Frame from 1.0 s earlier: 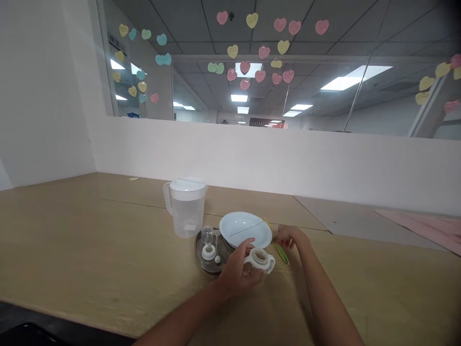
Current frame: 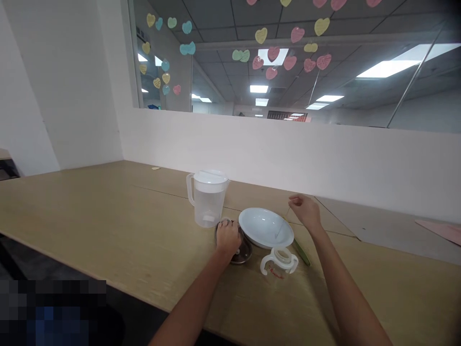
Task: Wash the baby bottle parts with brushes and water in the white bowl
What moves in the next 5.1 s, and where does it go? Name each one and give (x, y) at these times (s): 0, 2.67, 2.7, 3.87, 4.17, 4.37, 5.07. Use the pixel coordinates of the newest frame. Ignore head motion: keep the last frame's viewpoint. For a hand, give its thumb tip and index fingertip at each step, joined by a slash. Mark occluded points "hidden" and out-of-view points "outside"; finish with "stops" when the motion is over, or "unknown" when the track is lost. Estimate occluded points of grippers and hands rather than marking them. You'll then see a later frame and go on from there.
thin wire straw brush: (284, 220) (379, 203) (379, 198) (294, 204) (287, 204) (274, 209) hidden
clear bottle nipple with straw: hidden (239, 212) (238, 208) (260, 221) (259, 220) (257, 218) (253, 218)
left hand: (236, 231)/(236, 229) (234, 214)/(236, 208) (235, 213)/(237, 205) (257, 223)/(262, 225) (259, 223)/(263, 225) (258, 220)/(261, 227) (256, 218)/(259, 221)
right hand: (291, 204)/(289, 199) (432, 179)/(414, 151) (432, 172)/(415, 147) (308, 174)/(299, 200) (298, 181)/(289, 204) (278, 185)/(275, 206) (255, 190)/(259, 212)

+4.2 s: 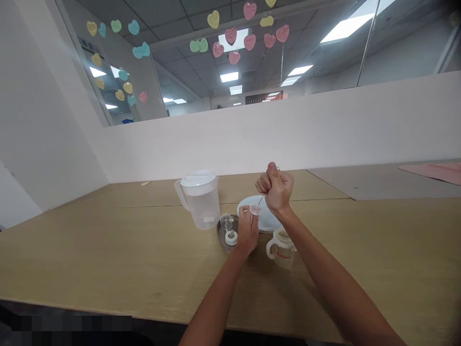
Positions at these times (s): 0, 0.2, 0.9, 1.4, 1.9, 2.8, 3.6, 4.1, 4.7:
thin wire straw brush: (264, 194) (257, 200) hidden hidden hidden (325, 171) (255, 219) stops
clear bottle nipple with straw: (254, 210) (252, 209) (248, 209) (247, 208) (244, 206) (246, 203) (249, 204) (266, 204) (262, 221)
left hand: (255, 213)/(260, 214) (253, 210)/(259, 216) (251, 209)/(255, 211) (249, 208)/(254, 211) (246, 206)/(250, 210) (249, 208)/(256, 211) (253, 208)/(258, 212) (245, 216)/(246, 208) (241, 223)/(238, 225)
right hand: (276, 165)/(275, 189) (260, 173)/(263, 194) (239, 184)/(250, 203) (238, 186)/(247, 205) (234, 199)/(244, 199) (347, 150)/(361, 178) (252, 210)/(244, 207) (269, 210)/(269, 212) (267, 225)/(266, 225)

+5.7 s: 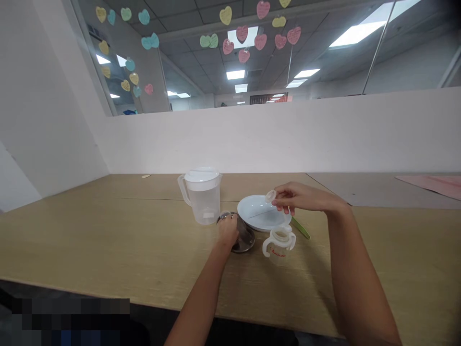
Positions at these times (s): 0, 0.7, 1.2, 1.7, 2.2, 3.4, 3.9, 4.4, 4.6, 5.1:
clear bottle nipple with straw: (271, 196) (272, 198) (272, 198) (276, 205) (245, 206) (239, 211) (236, 213) (237, 211) stops
left hand: (234, 229)/(236, 220) (230, 210)/(235, 208) (230, 214)/(239, 207) (228, 211)/(221, 204) (234, 212)/(233, 206) (240, 208)/(241, 210) (236, 209)/(237, 207) (236, 210)/(234, 209) (239, 209)/(234, 210) (243, 209)/(236, 206)
right hand: (272, 205)/(274, 210) (274, 208)/(267, 198) (274, 212)/(265, 202) (275, 224)/(272, 212) (244, 214)/(246, 208) (239, 208)/(241, 206) (240, 212)/(236, 210) (241, 209)/(237, 206) (240, 210)/(238, 208) (243, 208)/(241, 207)

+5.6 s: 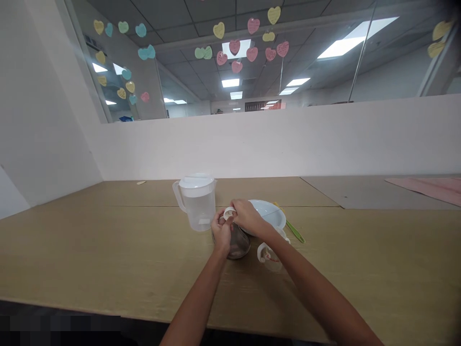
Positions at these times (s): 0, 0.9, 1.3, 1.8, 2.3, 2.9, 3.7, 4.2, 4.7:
baby bottle with white handles: (270, 257) (270, 257) (270, 257) (270, 257) (270, 257) (270, 257) (268, 247) (268, 251) (267, 251)
clear bottle nipple with straw: (229, 213) (226, 214) (230, 207) (231, 207) (235, 209) (275, 193) (273, 230) (276, 232) (271, 230)
white bottle collar ring: (229, 213) (226, 213) (228, 209) (231, 210) (235, 213) (273, 199) (273, 236) (274, 238) (269, 236)
left hand: (233, 215)/(228, 210) (228, 213)/(223, 209) (229, 213)/(230, 207) (228, 209)/(233, 209) (227, 207)/(237, 209) (251, 224)/(251, 212) (271, 252)/(268, 233) (276, 253)/(269, 234) (276, 250)/(269, 230)
right hand: (233, 215)/(231, 213) (229, 213)/(228, 210) (232, 208)/(228, 201) (230, 211)/(228, 201) unknown

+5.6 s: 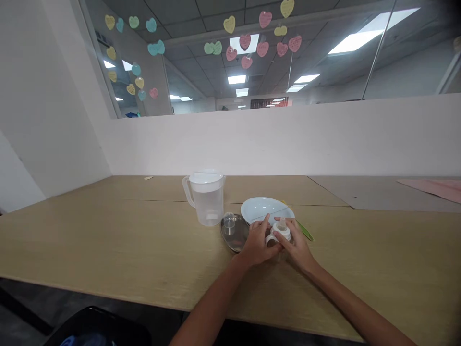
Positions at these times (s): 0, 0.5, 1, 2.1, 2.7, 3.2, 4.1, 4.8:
clear plastic bottle cap: (229, 224) (229, 224) hidden (282, 222) stops
left hand: (283, 247)/(271, 215) (280, 245)/(277, 220) (231, 220)/(231, 213) (282, 235)/(282, 215) (283, 233)/(277, 213) (282, 234)/(277, 218) (291, 245)/(274, 212) (289, 248)/(274, 210)
right hand: (277, 233)/(276, 222) (274, 231)/(283, 225) (272, 232)/(283, 225) (276, 233)/(286, 212) (276, 231)/(285, 214) (277, 233)/(285, 220) (274, 239)/(283, 215) (291, 230)/(283, 215)

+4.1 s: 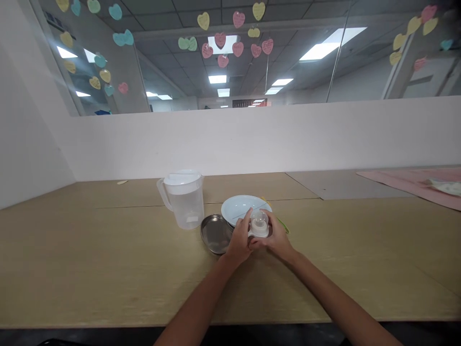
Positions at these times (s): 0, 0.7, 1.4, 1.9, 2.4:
left hand: (267, 242)/(252, 210) (267, 245)/(253, 209) (266, 237)/(254, 217) (267, 241)/(254, 228) (267, 240)/(254, 225)
right hand: (253, 237)/(261, 212) (267, 227)/(261, 212) (252, 224)/(245, 204) (253, 227)/(243, 209) (250, 223)/(243, 207)

